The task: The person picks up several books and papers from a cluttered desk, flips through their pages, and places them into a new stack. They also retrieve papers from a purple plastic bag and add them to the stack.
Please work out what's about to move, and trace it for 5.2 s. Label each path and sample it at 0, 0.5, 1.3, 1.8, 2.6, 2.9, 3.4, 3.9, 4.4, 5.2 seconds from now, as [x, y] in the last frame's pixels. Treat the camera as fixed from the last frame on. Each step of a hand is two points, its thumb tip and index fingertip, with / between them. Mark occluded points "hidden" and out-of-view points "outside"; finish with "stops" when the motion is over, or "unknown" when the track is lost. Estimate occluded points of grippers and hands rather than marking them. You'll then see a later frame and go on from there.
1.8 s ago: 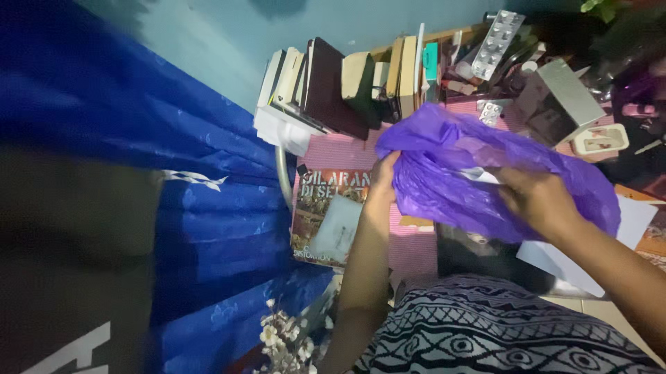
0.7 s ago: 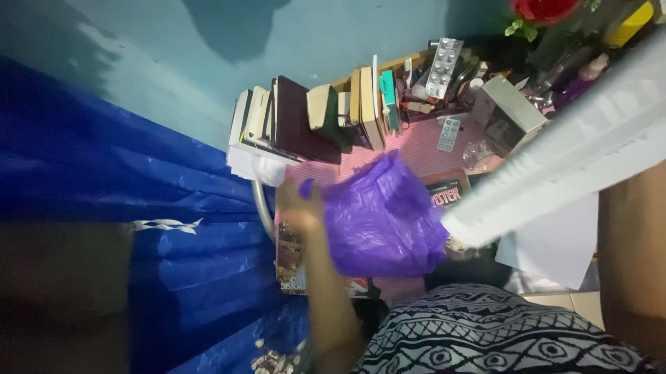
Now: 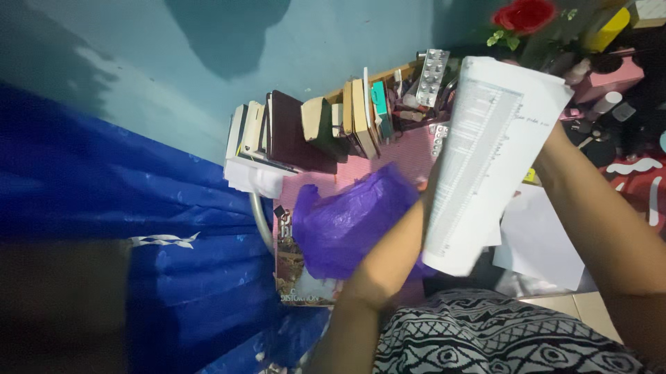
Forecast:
stack of printed white papers: [489, 156] [468, 167] [488, 148] [484, 159] [481, 149] [483, 150] [482, 167] [488, 168] stops
left hand: [461, 149]/[490, 145] [449, 149]/[466, 144] [424, 155]/[418, 154] [410, 158]/[412, 159] [403, 161]/[405, 165] [406, 161]/[406, 164] [410, 127]/[403, 116] [393, 113]/[411, 123] [394, 118]/[411, 131] [396, 121]/[415, 130]
right hand: [520, 80]/[505, 75] [500, 158]/[466, 159] [530, 154]/[545, 125] [534, 148]/[541, 129] [538, 150]/[544, 134] [539, 149]/[544, 135] [537, 151]/[540, 137] [540, 154]/[540, 142] [546, 154]/[546, 142] [546, 154]/[543, 142]

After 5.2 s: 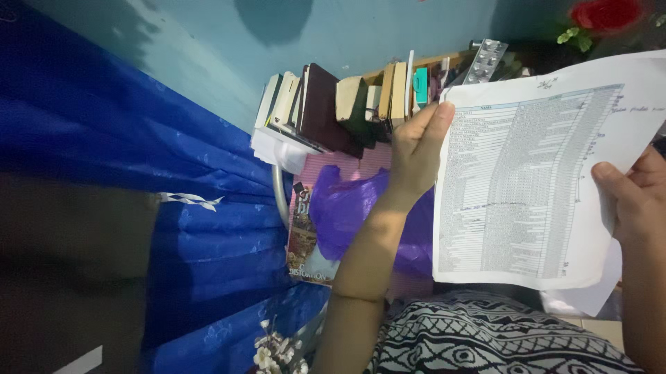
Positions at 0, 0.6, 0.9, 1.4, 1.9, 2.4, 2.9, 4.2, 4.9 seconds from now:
left hand: [445, 110]/[462, 123] [446, 110]/[455, 132] [444, 110]/[453, 135] [443, 111]/[456, 130] [443, 111]/[455, 133] [435, 101]/[450, 114] [429, 103]/[448, 107] [436, 136]/[454, 140] [434, 132]/[448, 130]
right hand: [597, 169]/[597, 155] [594, 170]/[594, 156] [594, 168]/[594, 156] [592, 169]/[592, 155] [592, 171]/[591, 153] [593, 172]/[597, 156] [595, 172]/[596, 156] [600, 170]/[597, 156] [612, 164]/[607, 157]

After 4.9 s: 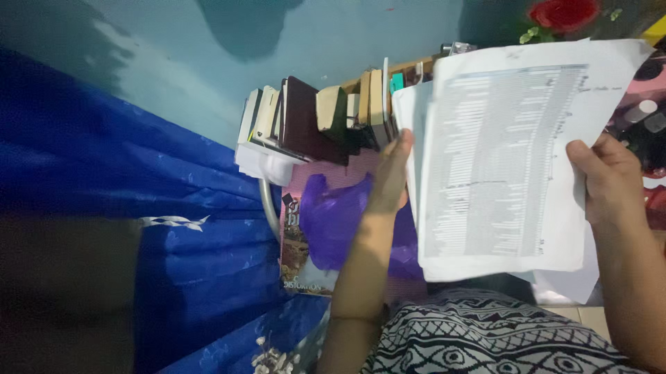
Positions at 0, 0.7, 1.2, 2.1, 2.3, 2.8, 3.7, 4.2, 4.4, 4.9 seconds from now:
stack of printed white papers: [505, 166] [490, 174] [501, 178] [530, 187] [526, 188] [523, 193] [473, 167] [479, 160] [480, 157] [480, 167]
left hand: [404, 134]/[418, 131] [435, 126]/[454, 130] [441, 128]/[469, 125] [467, 131]/[495, 134] [484, 137]/[496, 132] [463, 136]/[491, 138] [436, 158]/[436, 148] [409, 149]/[433, 141] [443, 163]/[437, 151] [431, 160]/[430, 147]
right hand: [572, 148]/[567, 142] [530, 152]/[510, 152] [537, 149]/[524, 144] [517, 163]/[507, 158] [514, 166]/[505, 162] [501, 175]/[493, 171] [513, 153]/[511, 147] [531, 148]/[552, 125] [533, 153]/[548, 125] [523, 160]/[519, 148]

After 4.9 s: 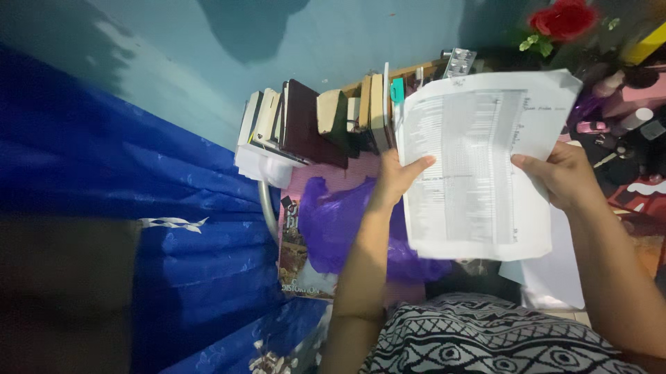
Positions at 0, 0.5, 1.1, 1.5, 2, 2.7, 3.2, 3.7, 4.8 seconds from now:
stack of printed white papers: [479, 166] [483, 137] [478, 145] [510, 97] [504, 102] [458, 119] [453, 119] [472, 100] [481, 144]
left hand: [431, 159]/[430, 146] [426, 172]/[422, 162] [419, 170]/[420, 160] [399, 150]/[424, 138] [410, 151]/[411, 136] [422, 143]/[427, 137] [411, 141]/[424, 134] [399, 140]/[421, 129] [426, 148]/[426, 141]
right hand: [520, 161]/[516, 149] [507, 167]/[505, 156] [512, 160]/[509, 145] [521, 133]/[524, 123] [576, 135]/[564, 109] [498, 153]/[504, 136] [498, 152]/[496, 128] [586, 157]/[525, 108] [509, 148]/[509, 129]

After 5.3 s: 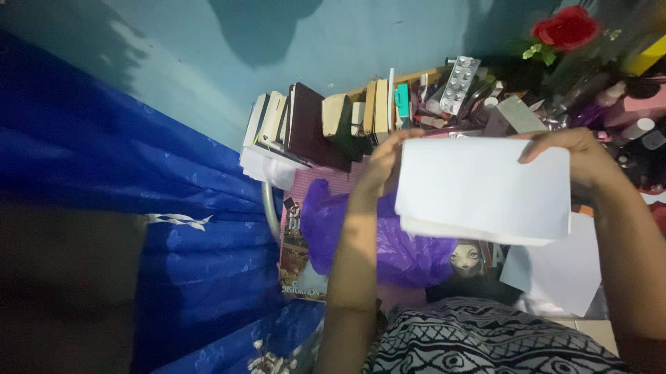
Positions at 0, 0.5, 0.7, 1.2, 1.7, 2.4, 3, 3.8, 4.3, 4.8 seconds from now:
stack of printed white papers: [484, 189] [479, 188] [472, 186] [450, 188] [453, 151] [466, 166] [454, 160] [485, 174] [482, 180] [477, 175]
left hand: [407, 147]/[417, 140] [423, 165]/[422, 149] [423, 162]/[420, 146] [437, 170]/[438, 135] [440, 159]/[410, 134] [451, 158]/[429, 131] [431, 145]/[414, 124] [456, 162]/[437, 123] [454, 142]/[449, 135] [458, 150]/[449, 139]
right hand: [528, 160]/[523, 156] [520, 164]/[518, 164] [521, 173]/[506, 163] [463, 195]/[465, 189] [467, 153]/[472, 136] [497, 147]/[497, 128] [504, 151]/[484, 154] [507, 161]/[510, 152] [516, 173]/[515, 172] [518, 187]/[508, 155]

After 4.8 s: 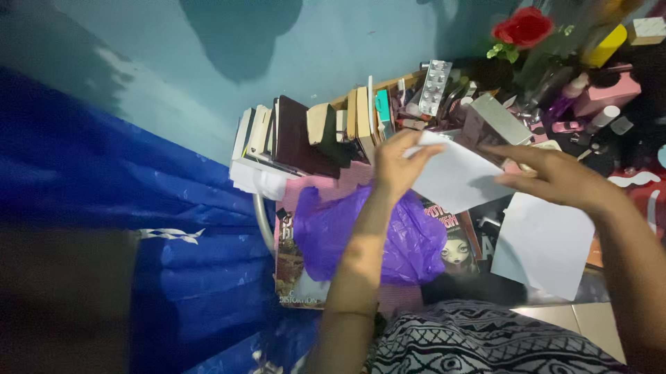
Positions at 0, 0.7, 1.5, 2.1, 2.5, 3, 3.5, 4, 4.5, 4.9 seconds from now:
purple plastic bag: [356, 231] [356, 231] [356, 231] [356, 231] [356, 231] [356, 231] [356, 231] [306, 246] [362, 186] [399, 187]
stack of printed white papers: [460, 173] [450, 179] [386, 152] [242, 145] [256, 135] [286, 129] [273, 115] [278, 139] stops
left hand: [440, 150]/[430, 140] [420, 151]/[419, 144] [351, 147]/[355, 137] [247, 157]/[226, 136] [257, 142]/[242, 119] [296, 136]/[284, 119] [291, 124]/[276, 107] [336, 171]/[329, 160] [368, 187]/[333, 134] [344, 161]/[331, 131]
right hand: [500, 181]/[489, 151] [501, 176]/[492, 175] [426, 163]/[399, 148] [307, 181]/[275, 157] [317, 168]/[304, 153] [320, 157]/[305, 145] [315, 153]/[306, 137] [365, 231]/[356, 209] [411, 118]/[400, 109] [449, 116]/[442, 113]

